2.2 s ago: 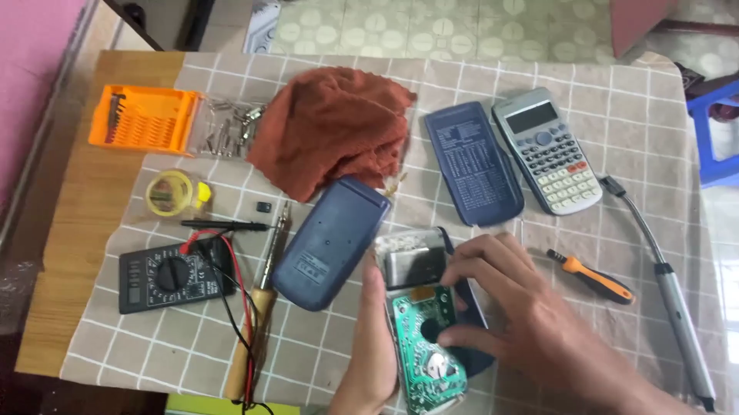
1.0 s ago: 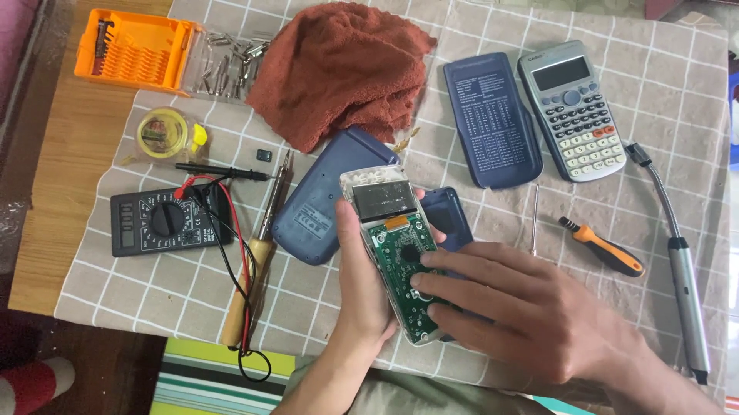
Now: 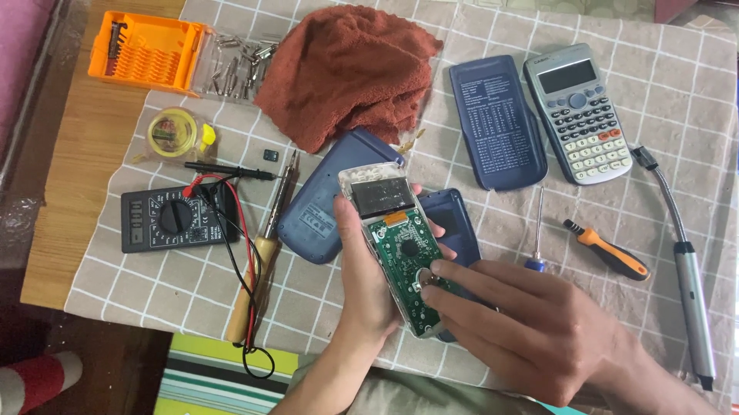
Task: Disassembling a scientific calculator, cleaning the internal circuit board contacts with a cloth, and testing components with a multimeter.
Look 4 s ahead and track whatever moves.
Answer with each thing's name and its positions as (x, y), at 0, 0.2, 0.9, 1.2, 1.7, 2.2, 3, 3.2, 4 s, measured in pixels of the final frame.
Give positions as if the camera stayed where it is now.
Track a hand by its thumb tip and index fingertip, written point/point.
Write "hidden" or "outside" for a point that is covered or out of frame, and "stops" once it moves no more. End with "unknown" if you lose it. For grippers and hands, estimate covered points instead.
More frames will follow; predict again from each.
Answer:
green circuit board with LCD: (404, 254) (407, 254) (398, 245) (404, 244) (414, 242) (461, 280) (480, 296) (467, 284) (435, 276)
white calculator front housing: (398, 248) (402, 248) (392, 242) (395, 240) (405, 240) (456, 268) (475, 285) (463, 277) (434, 269)
left hand: (334, 206)/(418, 189) (335, 206)/(419, 191) (334, 212)/(364, 189) (327, 213)/(401, 177) (356, 211)/(396, 187) (409, 228)/(447, 210) (450, 235)/(462, 228) (435, 225)/(453, 219) (392, 220)/(470, 232)
right hand: (459, 339)/(451, 328) (459, 337)/(447, 325) (440, 338)/(432, 323) (464, 355)/(433, 323) (453, 343)/(440, 325) (461, 304)/(449, 233) (465, 285)/(479, 261) (468, 271)/(464, 241) (488, 264)/(490, 211)

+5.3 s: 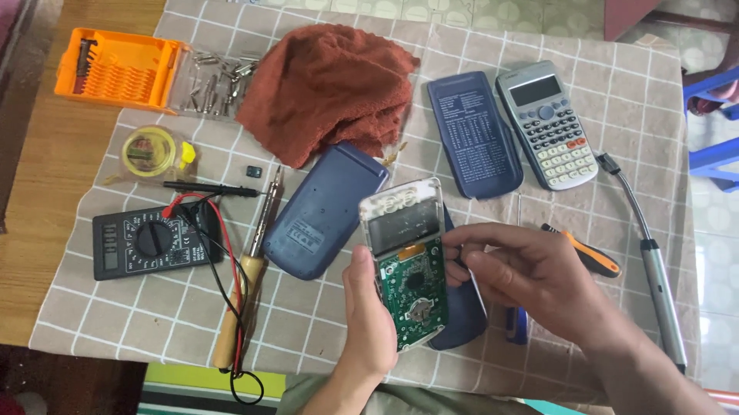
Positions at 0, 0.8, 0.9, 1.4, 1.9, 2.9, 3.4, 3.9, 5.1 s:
green circuit board with LCD: (411, 282) (414, 279) (416, 280) (429, 283) (427, 281) (432, 274) (435, 265) (433, 259) (428, 260)
white calculator front housing: (406, 265) (409, 262) (411, 264) (423, 268) (423, 267) (430, 264) (432, 254) stops
left hand: (358, 253)/(375, 245) (358, 241)/(443, 237) (361, 243)/(441, 236) (381, 242)/(437, 232) (386, 229)/(469, 252) (387, 231)/(426, 223) (390, 235)/(412, 220) (389, 230)/(416, 230) (388, 229)/(387, 251)
right hand: (471, 256)/(445, 242) (462, 269)/(449, 248) (461, 269)/(451, 245) (463, 256)/(465, 249) (461, 252)/(464, 252) (468, 242)/(465, 243) (469, 247)/(477, 245) (467, 242)/(470, 231) (474, 246)/(462, 237)

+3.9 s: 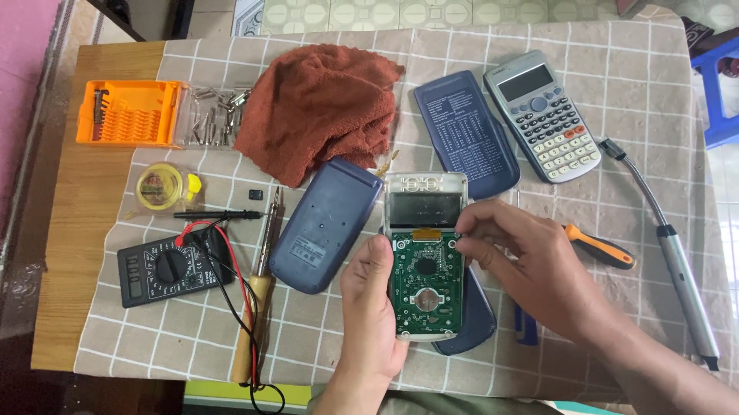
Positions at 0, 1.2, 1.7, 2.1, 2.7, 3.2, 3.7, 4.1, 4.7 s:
green circuit board with LCD: (426, 266) (421, 268) (412, 269) (411, 271) (407, 265) (409, 270) (407, 266) (407, 264) (398, 255)
white calculator front housing: (426, 257) (421, 259) (412, 261) (410, 264) (406, 259) (408, 261) (406, 257) (408, 256) (397, 248)
left hand: (379, 242)/(409, 238) (378, 241)/(381, 262) (369, 247)/(378, 229) (370, 254)/(378, 231) (367, 250)/(352, 224) (367, 248)/(348, 215) (366, 246)/(349, 213) (366, 242)/(358, 213) (354, 237)/(350, 213)
right hand: (459, 247)/(461, 235) (467, 250)/(454, 242) (451, 258)/(438, 236) (452, 256)/(438, 238) (446, 266)/(431, 232) (448, 272)/(432, 240) (447, 297)/(429, 233) (446, 305)/(431, 227) (432, 345)/(416, 243)

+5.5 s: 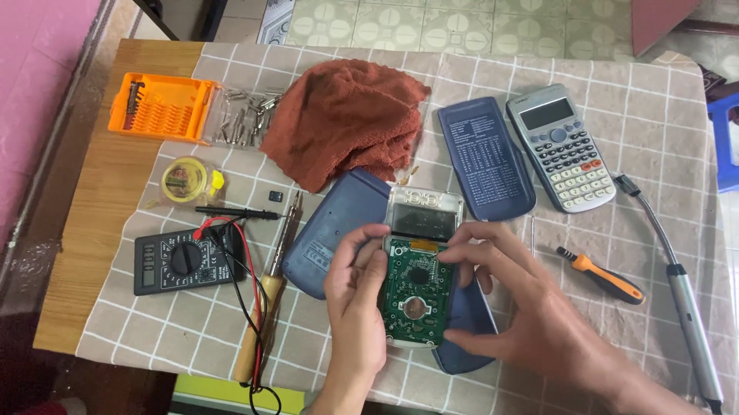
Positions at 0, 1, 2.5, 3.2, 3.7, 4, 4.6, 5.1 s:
green circuit board with LCD: (418, 277) (418, 281) (420, 279) (421, 279) (420, 271) (434, 277) (435, 275) (444, 270)
white calculator front housing: (418, 267) (420, 271) (422, 273) (423, 272) (417, 263) (431, 268) (432, 267) (438, 263)
left hand: (380, 252)/(383, 228) (384, 250)/(392, 240) (382, 255)/(389, 215) (389, 255)/(395, 219) (382, 253)/(377, 214) (394, 258)/(397, 222) (392, 260)/(399, 221) (403, 257)/(409, 224)
right hand: (446, 334)/(439, 259) (456, 274)/(444, 267) (469, 273)/(452, 257) (485, 285)/(463, 261) (453, 280)/(453, 248) (455, 278)/(464, 229) (459, 265)/(485, 253) (469, 260)/(489, 247)

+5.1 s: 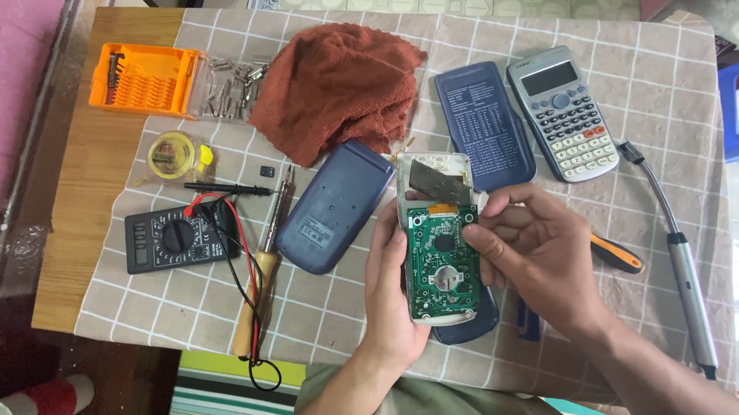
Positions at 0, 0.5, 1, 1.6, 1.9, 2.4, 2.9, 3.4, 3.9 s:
green circuit board with LCD: (442, 244) (447, 248) (444, 249) (438, 252) (438, 253) (448, 254) (451, 247) (486, 235) (474, 244)
white calculator front housing: (436, 237) (437, 244) (433, 244) (422, 246) (422, 252) (426, 252) (418, 256) (335, 251) (316, 213)
left hand: (401, 232)/(407, 198) (408, 247)/(409, 210) (399, 244)/(405, 207) (403, 254)/(400, 210) (404, 264)/(412, 221) (410, 262)/(421, 215) (390, 266)/(406, 213) (293, 243)/(330, 197) (287, 201)/(296, 166)
right hand: (469, 233)/(489, 220) (471, 233)/(488, 219) (474, 227)/(505, 217) (454, 288)/(475, 209) (435, 323)/(466, 227) (440, 298)/(470, 224) (447, 287)/(467, 200) (512, 256)/(461, 177) (470, 233)/(445, 203)

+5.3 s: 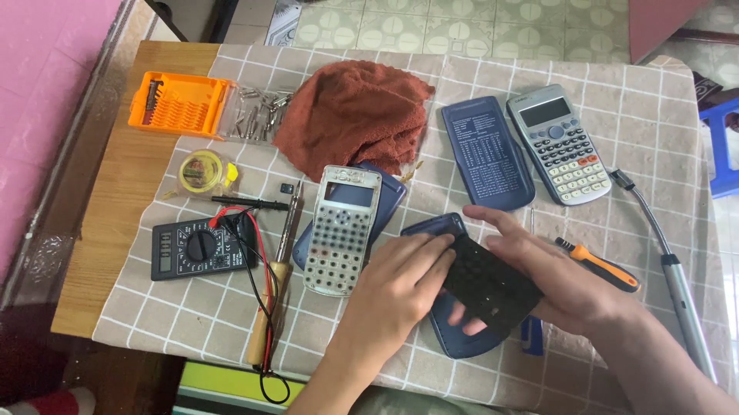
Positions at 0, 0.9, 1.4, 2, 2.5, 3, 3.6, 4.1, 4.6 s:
green circuit board with LCD: (483, 282) (395, 216) (401, 238) (396, 250) (470, 299) (439, 275) (438, 272) (433, 265) (433, 265)
rust-red cloth: (353, 118) (353, 118) (353, 118) (353, 118) (353, 118) (353, 118) (353, 118) (353, 118) (379, 78)
left hand: (436, 267)/(451, 250) (425, 248)/(416, 268) (436, 264)/(403, 299) (421, 295)/(423, 284) (462, 390)/(429, 286) (459, 349)/(439, 296) (450, 339)/(450, 294) (427, 368)/(425, 344) (382, 378)/(384, 363)
right hand: (488, 240)/(458, 221) (465, 270)/(451, 260) (466, 262)/(463, 240) (429, 264)/(434, 240) (466, 273)/(441, 258) (442, 259)/(399, 221) (420, 245)/(390, 216) (404, 167)/(390, 142) (442, 72)/(431, 61)

